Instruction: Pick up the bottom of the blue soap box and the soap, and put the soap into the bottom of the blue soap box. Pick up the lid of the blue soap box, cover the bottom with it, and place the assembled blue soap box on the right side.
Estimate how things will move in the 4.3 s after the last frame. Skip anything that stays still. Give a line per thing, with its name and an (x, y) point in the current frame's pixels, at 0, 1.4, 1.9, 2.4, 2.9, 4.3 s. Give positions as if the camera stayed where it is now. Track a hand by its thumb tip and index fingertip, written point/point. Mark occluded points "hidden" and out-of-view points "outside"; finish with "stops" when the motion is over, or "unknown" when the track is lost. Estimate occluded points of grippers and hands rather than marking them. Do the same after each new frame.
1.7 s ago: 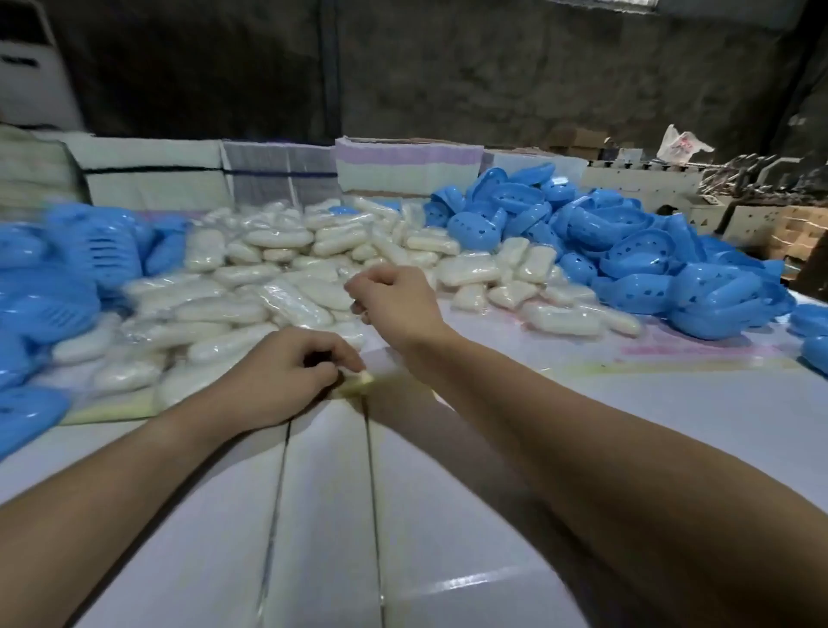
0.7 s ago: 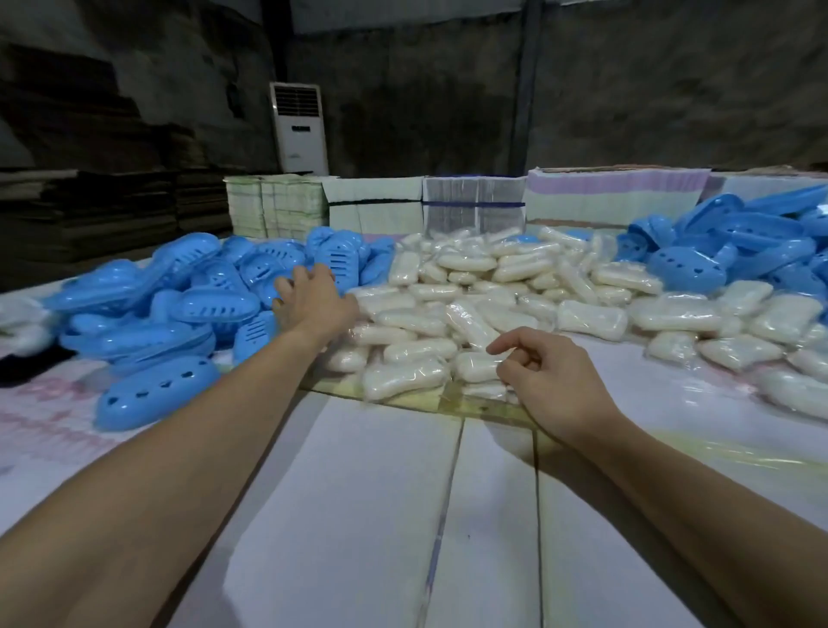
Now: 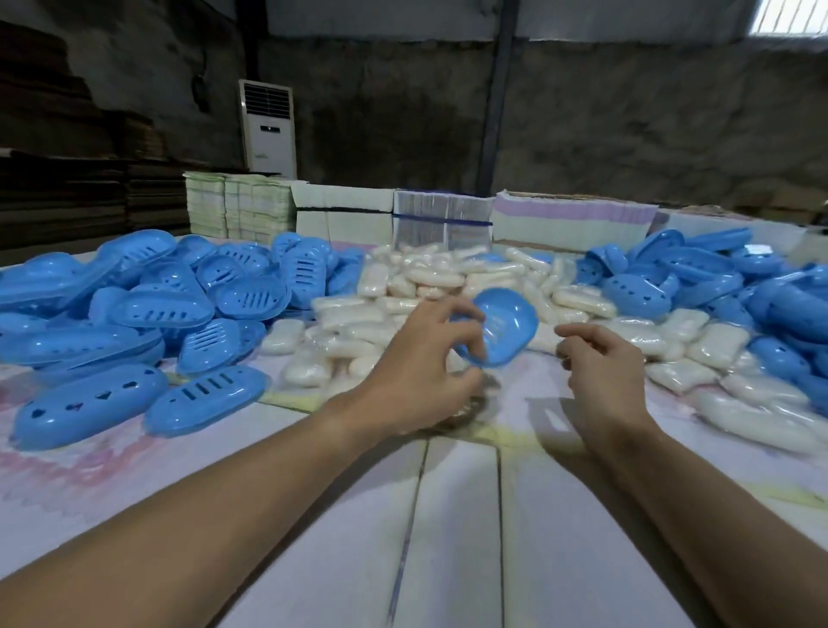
blue slotted soap box bottom: (498, 326) (515, 427) stops
wrapped white soap bar: hidden (521, 330) (511, 417) stops
left hand: (472, 371)/(482, 365) (512, 458)/(498, 372) (510, 455)/(496, 403) (514, 460)/(503, 403) (515, 455)/(506, 394) (515, 457)/(493, 343)
right hand: (565, 347)/(554, 329) (544, 330)/(562, 324) (550, 437)/(545, 413) (548, 436)/(554, 424) (603, 320)/(611, 301) (554, 392)/(551, 345)

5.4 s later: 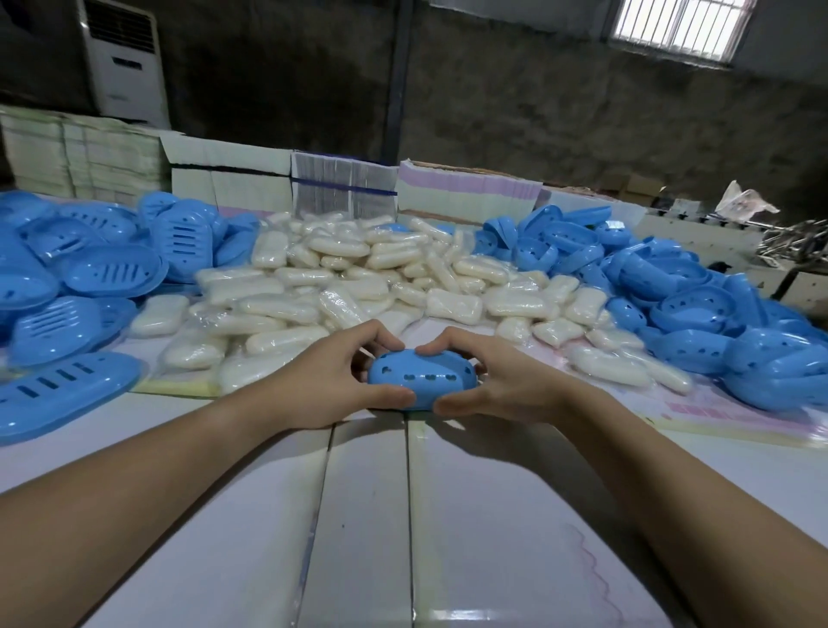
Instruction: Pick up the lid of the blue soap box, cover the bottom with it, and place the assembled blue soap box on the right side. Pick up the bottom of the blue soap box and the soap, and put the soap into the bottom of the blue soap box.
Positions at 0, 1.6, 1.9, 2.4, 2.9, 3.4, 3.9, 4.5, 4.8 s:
blue soap box lid with heart holes: (422, 374) hidden outside hidden hidden hidden hidden hidden hidden
blue slotted soap box bottom: (114, 269) (114, 269) (114, 269) (114, 269) (114, 269) (97, 254) (189, 248) (318, 239) (472, 400)

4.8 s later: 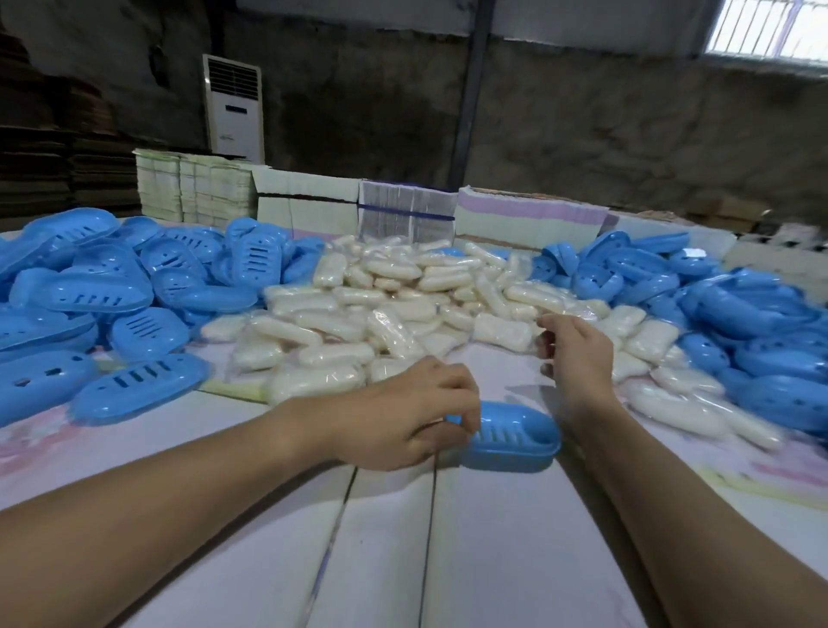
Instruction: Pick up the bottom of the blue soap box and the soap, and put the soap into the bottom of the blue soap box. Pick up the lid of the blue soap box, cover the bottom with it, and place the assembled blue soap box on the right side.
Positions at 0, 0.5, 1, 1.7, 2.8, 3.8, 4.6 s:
blue slotted soap box bottom: (502, 431) (484, 421) (455, 412) (461, 405) (459, 412) (461, 414) (495, 419)
wrapped white soap bar: (571, 332) (571, 332) (563, 335) (514, 351) (462, 404) (458, 409) (477, 414)
blue soap box lid with heart holes: (788, 401) (788, 401) (788, 401) (788, 401) (788, 401) (788, 401) (764, 385)
left hand: (463, 427)/(463, 428) (479, 449)/(452, 434) (455, 439)/(434, 431) (459, 439)/(451, 356) (457, 440)/(457, 382) (460, 442)/(450, 390) (457, 447)/(465, 401)
right hand: (547, 321)/(532, 323) (537, 362)/(546, 340) (535, 368)/(546, 370) (534, 342)/(529, 338) (504, 412)/(498, 392) (495, 419)/(488, 404) (768, 402)/(769, 381)

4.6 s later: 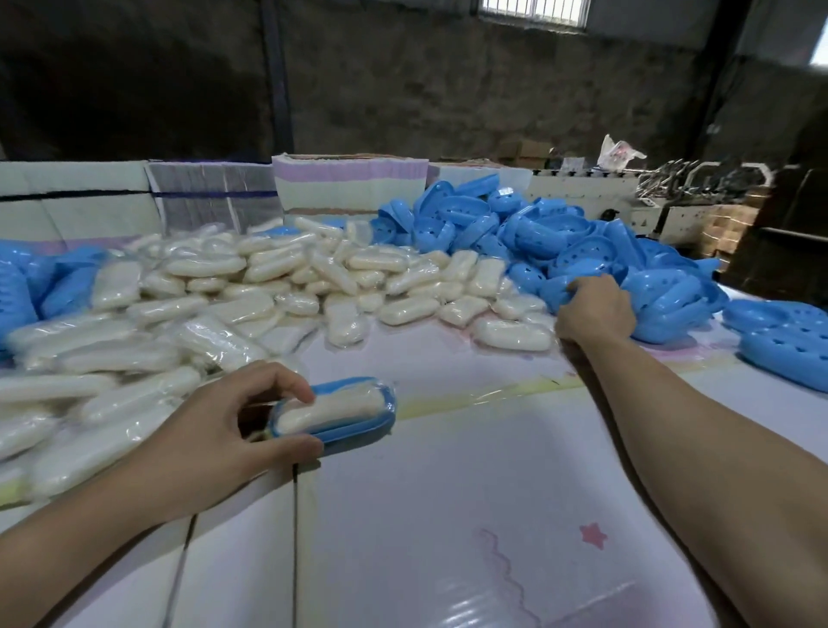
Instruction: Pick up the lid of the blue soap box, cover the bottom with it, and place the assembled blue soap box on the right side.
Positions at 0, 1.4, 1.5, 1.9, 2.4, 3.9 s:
blue slotted soap box bottom: (334, 417) (306, 413) (303, 416) (301, 423) (297, 423) (316, 414)
wrapped white soap bar: (331, 407) (280, 408) hidden hidden hidden hidden
blue soap box lid with heart holes: (569, 293) (307, 409) (295, 405) (283, 407) (272, 411) (280, 412)
left hand: (312, 454)/(315, 398) (311, 433)/(305, 363) (314, 435)/(304, 356) (316, 439)/(296, 354) (319, 446)/(297, 356) (289, 425)/(302, 344)
right hand: (574, 306)/(572, 288) (339, 427)/(297, 371) (326, 418)/(296, 360) (304, 416)/(290, 364) (297, 424)/(276, 374) (300, 430)/(271, 373)

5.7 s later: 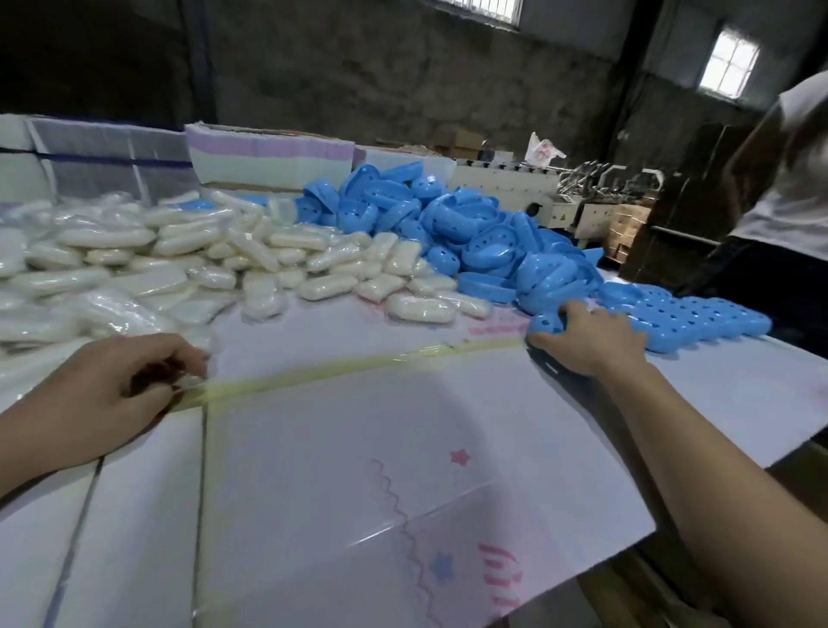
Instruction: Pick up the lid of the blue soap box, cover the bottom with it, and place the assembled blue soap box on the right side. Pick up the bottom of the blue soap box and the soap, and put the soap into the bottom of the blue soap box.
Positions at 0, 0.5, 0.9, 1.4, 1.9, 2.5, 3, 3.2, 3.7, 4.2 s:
blue soap box lid with heart holes: (564, 322) (600, 305) (625, 293) hidden hidden hidden hidden hidden hidden hidden
blue slotted soap box bottom: outside outside outside outside outside (14, 358) (230, 365) (207, 375) (203, 378) (206, 367)
wrapped white soap bar: (261, 294) (261, 294) (261, 294) (261, 294) (261, 294) (261, 294) (261, 294) (261, 294) (265, 298) (236, 321)

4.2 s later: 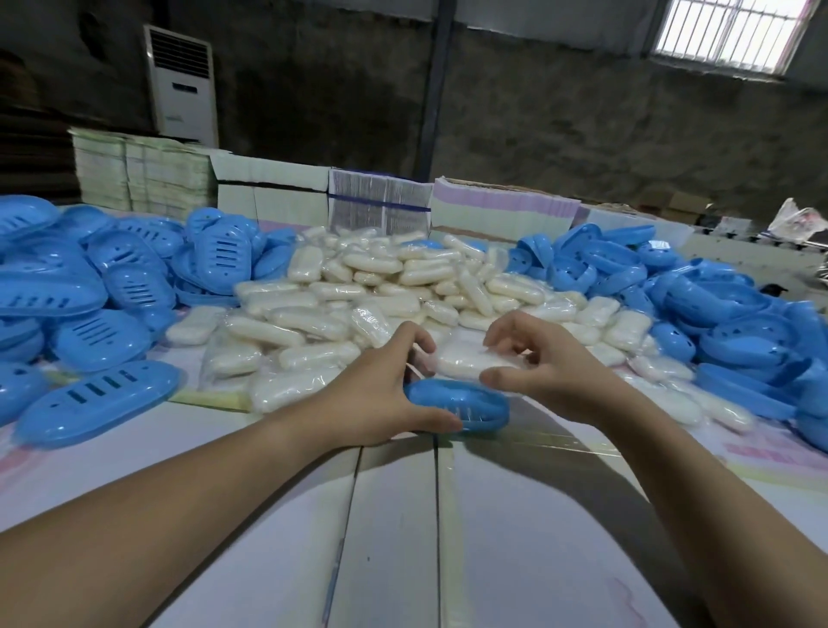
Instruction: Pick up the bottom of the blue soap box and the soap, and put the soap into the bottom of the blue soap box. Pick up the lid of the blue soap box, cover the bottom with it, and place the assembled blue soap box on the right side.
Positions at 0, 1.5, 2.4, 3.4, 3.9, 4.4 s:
blue slotted soap box bottom: (458, 405) (463, 418) (484, 411) (483, 413) (489, 412) (477, 412)
wrapped white soap bar: (471, 363) (454, 402) (464, 398) stops
blue soap box lid with heart holes: (744, 391) (744, 391) (763, 391) (773, 393) (622, 305) (506, 342)
left hand: (458, 422)/(438, 353) (447, 426)/(443, 387) (456, 422)/(460, 386) (449, 421)/(461, 392) (471, 427)/(465, 381) (465, 418)/(457, 346)
right hand: (484, 378)/(484, 348) (489, 411)/(485, 395) (694, 379)/(693, 375) (696, 375)/(752, 359) (614, 301)/(627, 269) (506, 311)/(504, 302)

